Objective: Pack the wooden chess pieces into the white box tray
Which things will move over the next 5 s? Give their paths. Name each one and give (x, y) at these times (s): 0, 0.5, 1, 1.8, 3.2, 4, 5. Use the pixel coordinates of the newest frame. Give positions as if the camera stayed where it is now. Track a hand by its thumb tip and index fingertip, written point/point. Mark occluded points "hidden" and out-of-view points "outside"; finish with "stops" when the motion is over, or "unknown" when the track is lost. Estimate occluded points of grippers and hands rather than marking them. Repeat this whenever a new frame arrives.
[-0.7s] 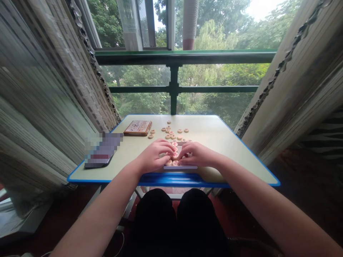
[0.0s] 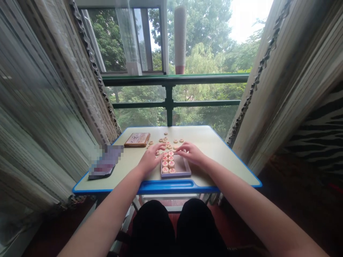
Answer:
left hand: (163, 152)/(166, 145) (165, 139)/(169, 137) (165, 140)/(169, 139) (165, 142)/(170, 143) (166, 144)/(170, 145) (165, 143)/(169, 145) (167, 142)/(169, 142)
right hand: (178, 152)/(175, 152) (182, 147)/(180, 147) (180, 145)/(178, 145) (175, 144)/(174, 144) (174, 143)/(170, 145) stops

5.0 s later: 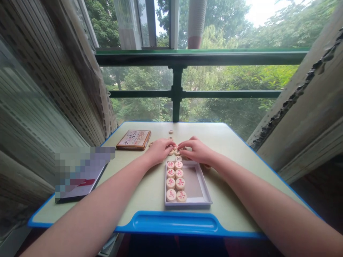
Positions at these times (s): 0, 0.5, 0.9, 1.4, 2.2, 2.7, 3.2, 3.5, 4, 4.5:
wooden chess piece with red character: hidden (177, 146) (177, 147) (178, 145) (178, 144) (177, 151) (184, 186) (183, 194) (180, 194) (183, 199)
left hand: (173, 146)/(176, 146) (172, 147)/(176, 147) (174, 146)/(175, 148) (175, 145)/(176, 142) (176, 147)/(177, 144) (177, 154)/(177, 149) (184, 191)/(185, 180) (183, 197)/(183, 188) (180, 198)/(180, 194) (182, 199)/(182, 195)
right hand: (181, 151)/(177, 150) (182, 148)/(178, 147) (180, 148)/(178, 147) (179, 145)/(178, 144) (180, 145)/(179, 145) (180, 150)/(177, 149) (189, 187)/(184, 178) (187, 196)/(185, 186) (186, 198)/(185, 188) (185, 200)/(185, 193)

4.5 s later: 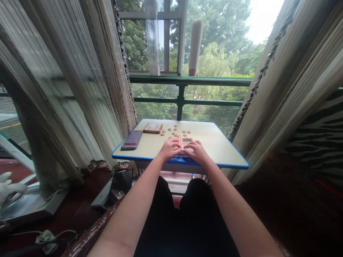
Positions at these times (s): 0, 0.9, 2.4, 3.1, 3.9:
left hand: (181, 150)/(181, 149) (180, 150)/(181, 149) (173, 144)/(174, 138) (169, 143)/(170, 141) (175, 128)/(175, 126)
right hand: (183, 150)/(183, 149) (183, 150)/(182, 151) (188, 145)/(186, 141) (188, 147)/(186, 145) (189, 133)/(187, 131)

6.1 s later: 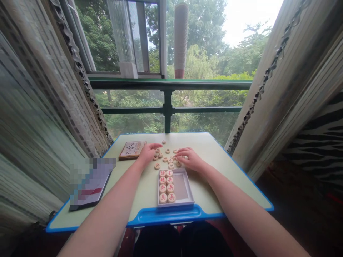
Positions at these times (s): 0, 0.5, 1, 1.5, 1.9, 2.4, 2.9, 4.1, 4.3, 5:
left hand: (155, 152)/(162, 147) (158, 157)/(156, 158) (163, 158)/(162, 157) (165, 158)/(165, 153) (166, 158)/(168, 155) (163, 160)/(167, 152) (164, 161)/(167, 154) (153, 153)/(159, 150) (155, 156)/(161, 153) (160, 152)/(163, 148)
right hand: (177, 158)/(174, 159) (176, 167)/(175, 169) (181, 156)/(175, 157) (183, 155)/(177, 154) (182, 154)/(178, 152) (185, 153)/(179, 150) (187, 155)/(181, 152) (177, 156)/(172, 156) (177, 158)/(172, 159) (178, 162)/(175, 159)

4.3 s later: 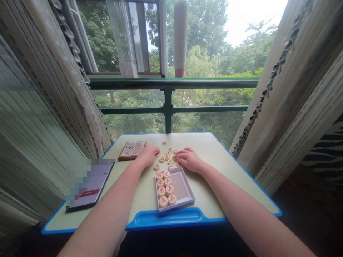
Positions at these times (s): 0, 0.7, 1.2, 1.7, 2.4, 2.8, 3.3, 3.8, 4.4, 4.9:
white box tray: (174, 188) (174, 188) (172, 190) (166, 187) stops
wooden chess piece with black character: (158, 151) (160, 149) (161, 150) (164, 148) (168, 151) (173, 155) (176, 162) (175, 173) stops
left hand: (155, 155)/(161, 153) (160, 151)/(163, 148) (162, 151)/(165, 144) (167, 150)/(165, 144) (171, 154)/(170, 147) (174, 159)/(174, 149) (173, 158)/(173, 153) (174, 166)/(174, 166) (169, 161)/(170, 163) (167, 161)/(169, 163)
right hand: (178, 157)/(173, 158) (178, 161)/(175, 158) (177, 169)/(177, 171) (176, 168)/(176, 170) (176, 168)/(175, 170) (175, 158)/(174, 153) (178, 166)/(175, 162) (176, 177)/(173, 174) stops

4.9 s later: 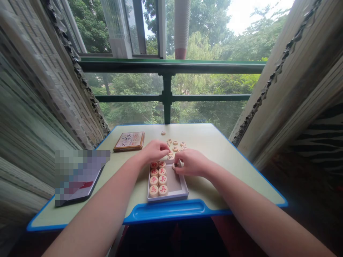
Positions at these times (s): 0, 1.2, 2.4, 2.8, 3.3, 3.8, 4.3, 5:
left hand: (167, 152)/(170, 154) (151, 150)/(155, 146) (168, 153)/(168, 155) (167, 151)/(168, 150) (162, 147)/(165, 144) (159, 147)/(164, 146) (162, 145)/(167, 144) (163, 141)/(165, 144)
right hand: (177, 168)/(177, 165) (181, 154)/(180, 155) (183, 152)/(179, 152) (186, 149)/(182, 146) (185, 147)/(179, 145) (181, 148)/(178, 147) stops

